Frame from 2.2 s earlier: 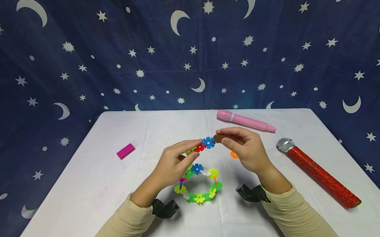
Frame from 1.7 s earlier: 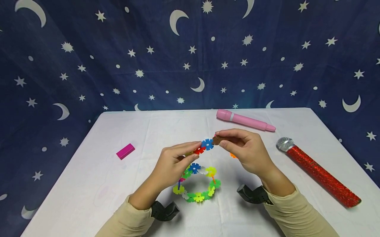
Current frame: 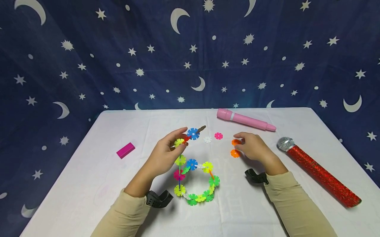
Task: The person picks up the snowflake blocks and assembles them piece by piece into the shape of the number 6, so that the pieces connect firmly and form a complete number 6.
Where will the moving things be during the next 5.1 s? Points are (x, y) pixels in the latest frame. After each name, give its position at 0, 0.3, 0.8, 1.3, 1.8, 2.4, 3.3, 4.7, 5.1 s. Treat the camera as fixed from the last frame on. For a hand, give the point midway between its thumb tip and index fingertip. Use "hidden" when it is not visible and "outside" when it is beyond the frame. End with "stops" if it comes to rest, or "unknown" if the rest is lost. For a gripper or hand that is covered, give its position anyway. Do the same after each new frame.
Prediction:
brown snowflake block: (201, 129) (202, 130) (204, 131) (211, 136) (212, 137) (210, 138) (207, 144) (204, 143) (197, 134)
orange snowflake block: (236, 143) (235, 142) (229, 133) (222, 133) (223, 132) (220, 135) (217, 143) (214, 141) (204, 130)
left hand: (187, 137) (188, 137) (190, 139) (195, 143) (196, 144) (197, 144) (196, 143) (198, 143) (192, 137)
right hand: (236, 141) (237, 142) (232, 134) (228, 133) (229, 134) (226, 138) (221, 146) (218, 143) (221, 138)

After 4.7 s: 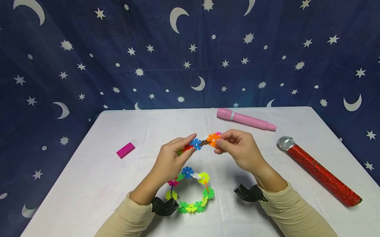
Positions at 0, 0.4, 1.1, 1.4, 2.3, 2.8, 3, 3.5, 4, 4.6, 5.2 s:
multicolored snowflake block chain: (189, 175) (188, 173) (188, 163) (186, 163) (196, 177) (195, 177) (195, 177) (194, 178) (194, 175) stops
brown snowflake block: (204, 143) (196, 134) (185, 124) (184, 126) (197, 140) (198, 142) (198, 143) (194, 140) stops
orange snowflake block: (214, 140) (204, 130) (191, 118) (190, 121) (204, 133) (205, 136) (206, 138) (206, 139) (197, 131) stops
orange snowflake block: (235, 153) (235, 153) (234, 152) (234, 151) (221, 135) (219, 136) (218, 138) (216, 139) (208, 131) stops
pink snowflake block: (218, 135) (218, 135) (218, 135) (218, 135) (218, 135) (218, 135) (218, 135) (218, 135) (218, 135) (218, 137) (225, 149)
left hand: (198, 143) (191, 136) (181, 128) (180, 130) (196, 144) (199, 142) (200, 143) (200, 144) (191, 136) stops
right hand: (218, 143) (221, 137) (232, 153) (233, 152) (225, 137) (222, 139) (220, 140) (217, 141) (222, 136) (219, 145) (225, 147)

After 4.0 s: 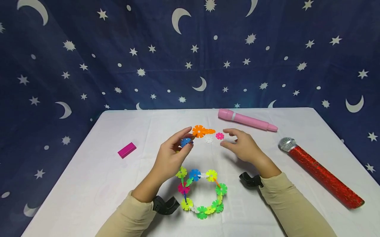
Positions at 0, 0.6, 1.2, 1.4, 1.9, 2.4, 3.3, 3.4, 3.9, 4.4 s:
pink snowflake block: (220, 136) (219, 138) (226, 150) (228, 151) (225, 132) (223, 133) (216, 131) (214, 130) stops
white snowflake block: (208, 140) (208, 140) (208, 140) (208, 140) (208, 140) (208, 140) (208, 140) (208, 140) (208, 140) (215, 146)
right hand: (223, 137) (220, 146) (226, 148) (228, 148) (230, 133) (228, 134) (221, 134) (218, 136) (213, 145) (216, 149)

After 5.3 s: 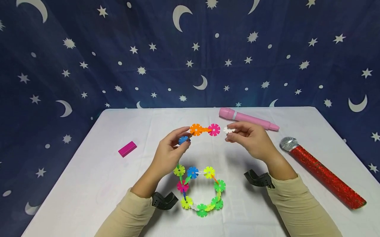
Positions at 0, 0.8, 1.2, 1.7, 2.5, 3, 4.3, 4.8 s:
brown snowflake block: (190, 136) (191, 136) (191, 136) (191, 137) (191, 137) (190, 137) (193, 149) (193, 149)
orange snowflake block: (196, 130) (197, 130) (197, 130) (197, 131) (197, 131) (196, 132) (198, 145) (197, 145)
orange snowflake block: (205, 130) (206, 130) (206, 130) (207, 131) (206, 131) (205, 132) (204, 144) (203, 144)
pink snowflake block: (214, 130) (215, 129) (216, 131) (216, 132) (215, 132) (213, 133) (211, 145) (209, 145)
white snowflake block: (228, 130) (230, 130) (227, 131) (227, 133) (225, 133) (222, 134) (218, 145) (217, 144)
left hand: (191, 135) (191, 136) (192, 136) (192, 136) (192, 137) (192, 137) (189, 153) (188, 156)
right hand: (230, 134) (231, 132) (229, 133) (230, 133) (226, 134) (224, 135) (222, 147) (222, 146)

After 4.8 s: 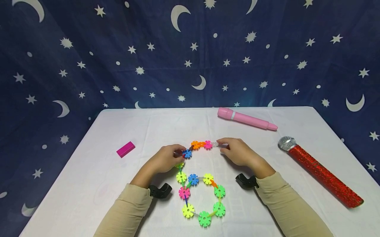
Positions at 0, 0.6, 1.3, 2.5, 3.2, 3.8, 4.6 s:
multicolored snowflake block chain: (194, 180) (194, 180) (194, 180) (189, 163) stops
brown snowflake block: (191, 149) (191, 149) (191, 148) (186, 137) stops
orange snowflake block: (196, 145) (195, 145) (195, 145) (190, 134) stops
orange snowflake block: (202, 144) (201, 144) (201, 144) (196, 133) stops
pink snowflake block: (208, 145) (207, 145) (207, 145) (201, 134) stops
white snowflake block: (216, 144) (215, 145) (215, 145) (208, 134) stops
left hand: (187, 156) (187, 156) (183, 161) (180, 146) (183, 149) stops
right hand: (221, 146) (219, 147) (218, 176) (210, 164) (211, 164) (212, 164) (211, 132)

